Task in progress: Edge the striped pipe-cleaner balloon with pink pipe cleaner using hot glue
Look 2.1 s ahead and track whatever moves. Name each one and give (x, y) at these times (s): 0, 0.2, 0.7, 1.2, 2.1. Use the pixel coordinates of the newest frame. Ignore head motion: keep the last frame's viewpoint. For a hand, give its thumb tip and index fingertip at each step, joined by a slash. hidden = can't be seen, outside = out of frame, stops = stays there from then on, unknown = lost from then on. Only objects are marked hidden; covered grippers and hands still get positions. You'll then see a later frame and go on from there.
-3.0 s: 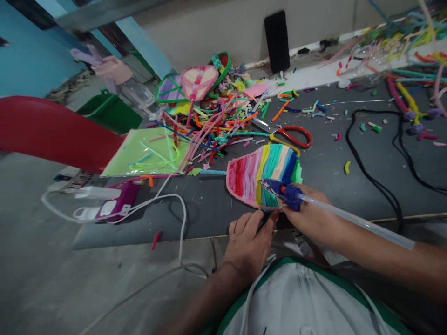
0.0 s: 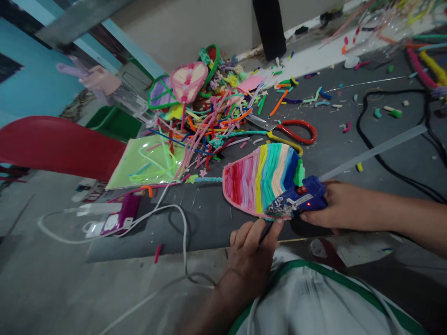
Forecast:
blue hot glue gun: (303, 198) (307, 199) (312, 197) (321, 196) hidden
right hand: (306, 215)/(311, 219) (308, 215)/(314, 221) (314, 215)/(315, 219) (323, 220)/(332, 222) unknown

